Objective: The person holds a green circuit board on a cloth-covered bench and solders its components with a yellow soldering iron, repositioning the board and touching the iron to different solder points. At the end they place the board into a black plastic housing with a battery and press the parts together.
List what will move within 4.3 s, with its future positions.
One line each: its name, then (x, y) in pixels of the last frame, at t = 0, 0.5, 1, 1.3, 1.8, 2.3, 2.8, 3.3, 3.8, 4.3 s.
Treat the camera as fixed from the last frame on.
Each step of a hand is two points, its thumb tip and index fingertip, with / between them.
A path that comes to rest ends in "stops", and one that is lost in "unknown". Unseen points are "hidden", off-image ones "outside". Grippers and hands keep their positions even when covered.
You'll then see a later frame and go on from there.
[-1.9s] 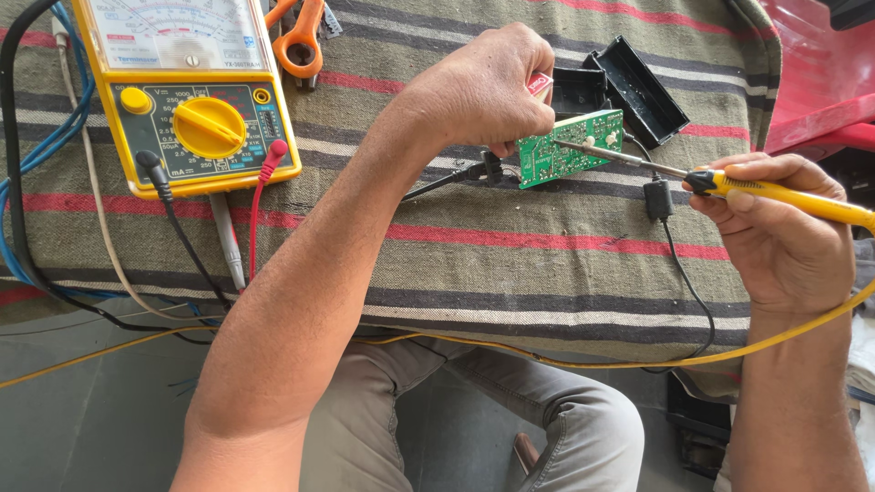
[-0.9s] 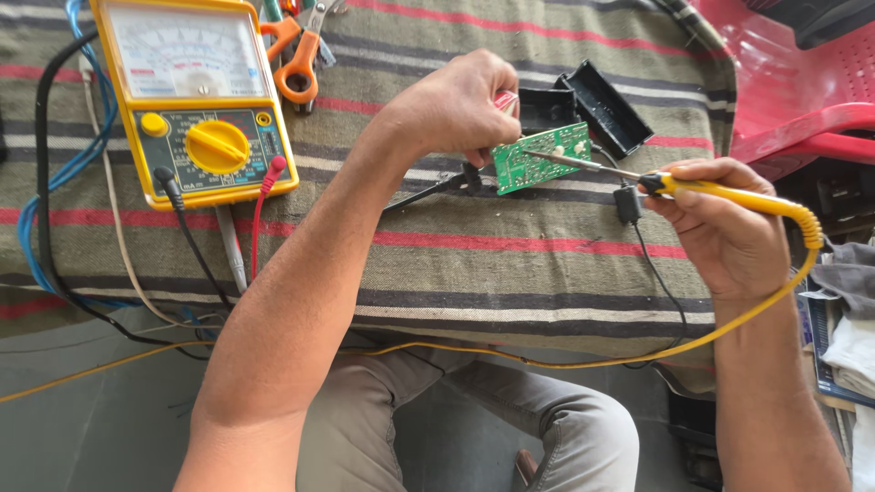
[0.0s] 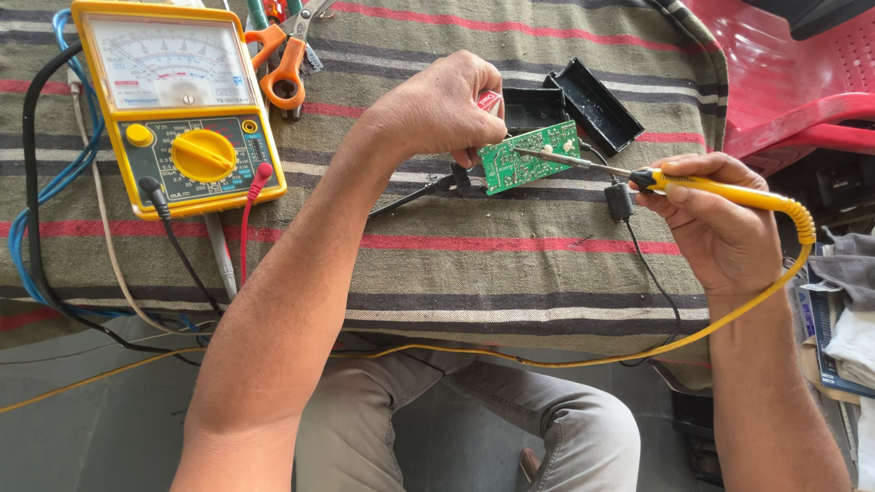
yellow soldering iron: (680, 184) (678, 185) (677, 184) (677, 186) (682, 190) (677, 191) (670, 192) stops
red solder wire tube: (488, 102) (488, 101) (489, 101) (491, 102) (486, 101) (489, 101) (474, 107) (455, 121) (458, 121) (464, 125)
left hand: (493, 133)/(493, 130) (496, 134)/(493, 130) (495, 135)/(495, 129) (493, 135)/(493, 130) (493, 134)/(491, 129) (494, 135)/(492, 130) (484, 136)/(482, 133) (480, 152)/(469, 143) (481, 153)/(472, 142) (491, 158)/(480, 145)
right hand: (682, 191)/(678, 177) (680, 191)/(676, 176) (680, 190)/(678, 175) (681, 191)/(676, 177) (683, 197)/(680, 183) (677, 196)/(675, 182) (670, 197)/(667, 181) stops

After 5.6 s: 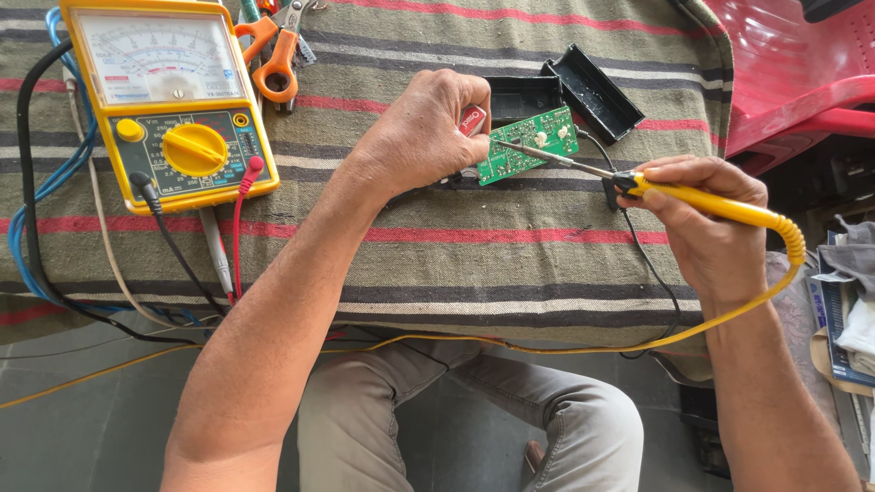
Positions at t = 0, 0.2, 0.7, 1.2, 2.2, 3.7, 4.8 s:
yellow soldering iron: (660, 191) (658, 194) (656, 198) (658, 201) (647, 224) (640, 244) (642, 240)
right hand: (654, 196)/(657, 182) (647, 198)/(653, 186) (643, 202)/(651, 189) (642, 204)/(650, 193) (629, 224)/(639, 217) (623, 241)/(633, 234) (631, 240)/(639, 232)

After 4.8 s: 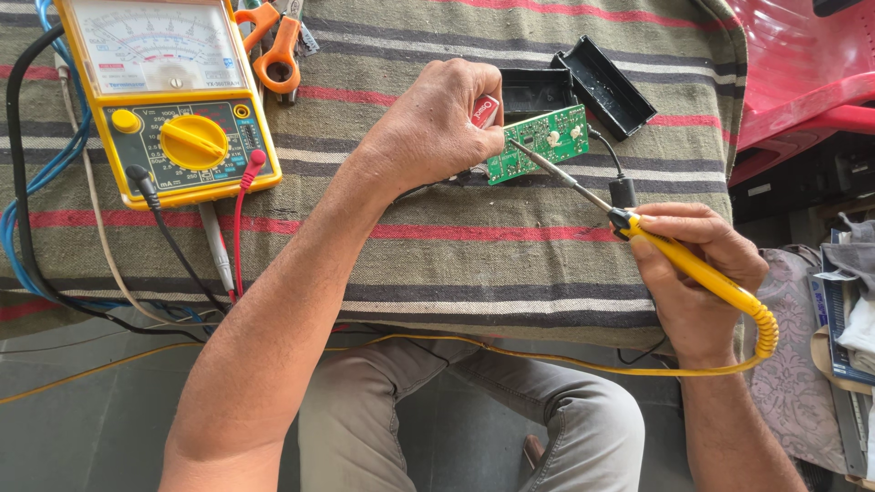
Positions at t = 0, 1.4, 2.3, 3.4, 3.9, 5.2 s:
yellow soldering iron: (651, 239) (669, 245) (674, 250) (721, 209) (741, 163) (701, 185)
red solder wire tube: (484, 112) (470, 108) (472, 109) (474, 112) (485, 122) (490, 134)
right hand: (638, 239)/(647, 230) (669, 238)/(685, 226) (684, 241)/(687, 239) (720, 215)/(730, 202) (766, 167)/(761, 167) (701, 177)/(718, 175)

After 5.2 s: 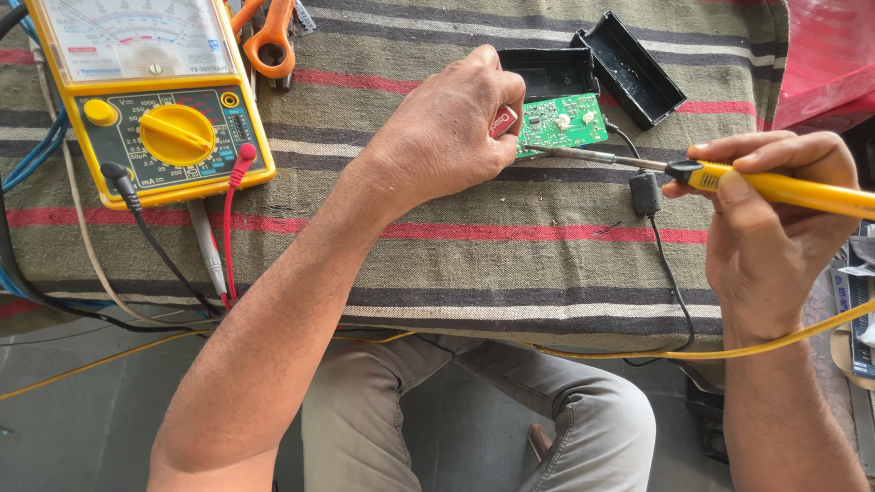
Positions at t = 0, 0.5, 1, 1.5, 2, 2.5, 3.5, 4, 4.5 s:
yellow soldering iron: (731, 180) (729, 178) (732, 163) (730, 163) (733, 117) stops
right hand: (733, 172)/(751, 170) (736, 167)/(748, 167) (744, 155)/(760, 163) (743, 157)/(760, 165) (750, 117)/(770, 84) (750, 108)/(742, 93) (757, 116)/(791, 78) (751, 120)/(788, 88) (754, 115)/(790, 93)

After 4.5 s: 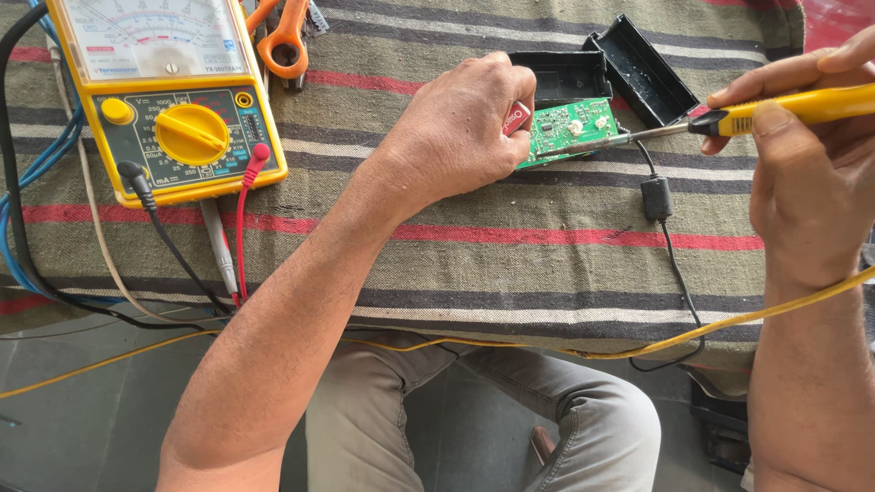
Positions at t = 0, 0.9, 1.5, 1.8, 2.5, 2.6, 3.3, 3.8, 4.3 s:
yellow soldering iron: (749, 118) (750, 151) (746, 155) (740, 174) (732, 184) (733, 185) (764, 167) (764, 153) (784, 148)
right hand: (767, 121)/(805, 99) (764, 159)/(801, 153) (758, 161)/(797, 157) (745, 177)/(789, 175) (734, 186)/(788, 183) (736, 185)/(787, 182) (799, 167)/(829, 157) (795, 135)/(818, 147) (827, 124)/(833, 145)

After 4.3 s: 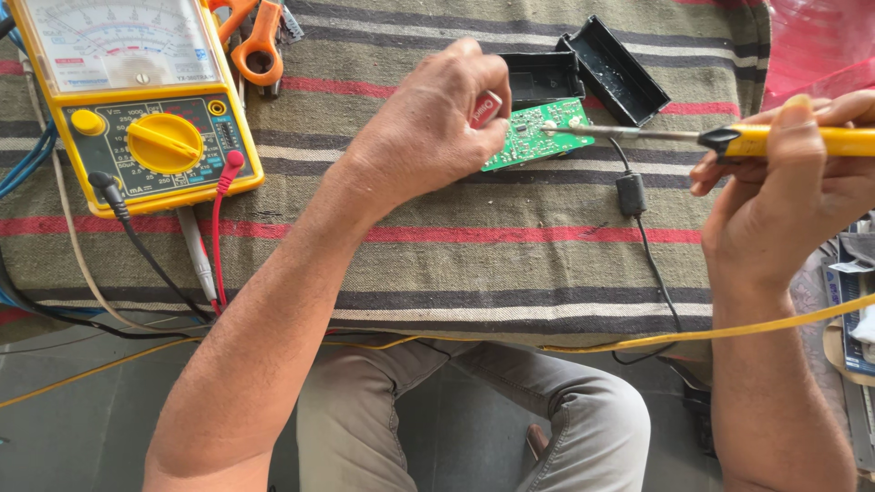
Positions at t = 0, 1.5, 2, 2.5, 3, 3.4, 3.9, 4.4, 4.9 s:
yellow soldering iron: (755, 141) (737, 216) (720, 255) (711, 252) stops
green circuit board: (540, 134) (548, 135) (551, 134) (567, 132) stops
red solder wire tube: (485, 109) (515, 103) (516, 110) (528, 120) (535, 123) (539, 125) stops
left hand: (500, 122)/(492, 118) (513, 121)/(521, 123) (515, 124)/(521, 125) (532, 132)/(531, 132) (536, 137)/(534, 134) stops
right hand: (794, 117)/(801, 137) (763, 203)/(751, 216) (743, 242)/(732, 255) (733, 237)/(718, 249) (725, 237)/(716, 247) (725, 236)/(717, 243) (720, 238)/(714, 242) (717, 240)/(716, 250) (724, 234)/(717, 244)

